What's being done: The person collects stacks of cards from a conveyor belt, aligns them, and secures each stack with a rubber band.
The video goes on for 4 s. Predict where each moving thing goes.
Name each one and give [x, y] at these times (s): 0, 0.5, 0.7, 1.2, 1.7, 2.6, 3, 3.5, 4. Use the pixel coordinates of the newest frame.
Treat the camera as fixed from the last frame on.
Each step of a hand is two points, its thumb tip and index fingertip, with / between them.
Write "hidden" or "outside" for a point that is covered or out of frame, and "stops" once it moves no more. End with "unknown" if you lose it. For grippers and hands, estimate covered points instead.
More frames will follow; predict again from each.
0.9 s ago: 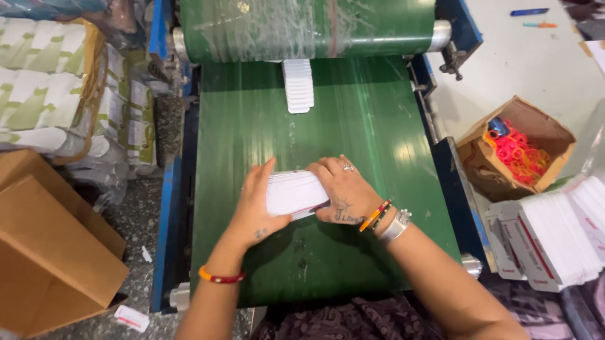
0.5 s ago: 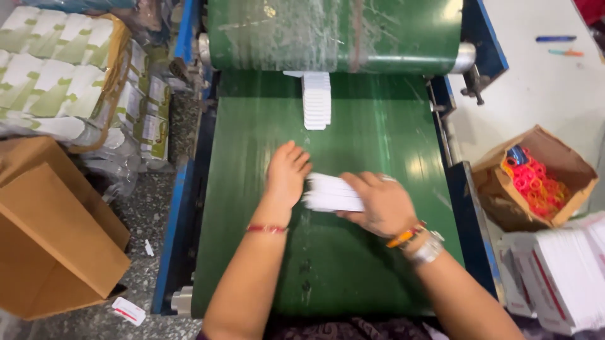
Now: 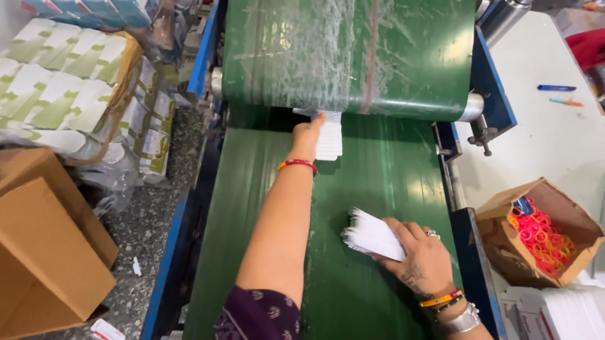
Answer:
stack of white cards: [375, 236] [341, 248] [323, 251] [334, 247] [326, 244] [326, 255] [345, 283] [343, 329] [355, 291]
fanned batch of white and red cards: [327, 136] [347, 208] [354, 229] [346, 230] hidden hidden hidden hidden hidden
red rubber band: hidden hidden hidden hidden hidden hidden [409, 251] [412, 264] [361, 287]
left hand: [320, 114]/[324, 121] [317, 204]/[321, 187] [327, 234]/[332, 205] [323, 275]/[318, 210] [313, 275]/[311, 208] [313, 284]/[305, 241] [343, 324]/[350, 261] outside/[348, 307] [343, 332]/[325, 266]
right hand: [376, 256]/[385, 217] [352, 274]/[345, 228] [330, 272]/[329, 218] [406, 218]/[414, 178] [335, 253]/[340, 200] [521, 222]/[525, 220] [422, 252]/[418, 246] [432, 258]/[431, 255] outside

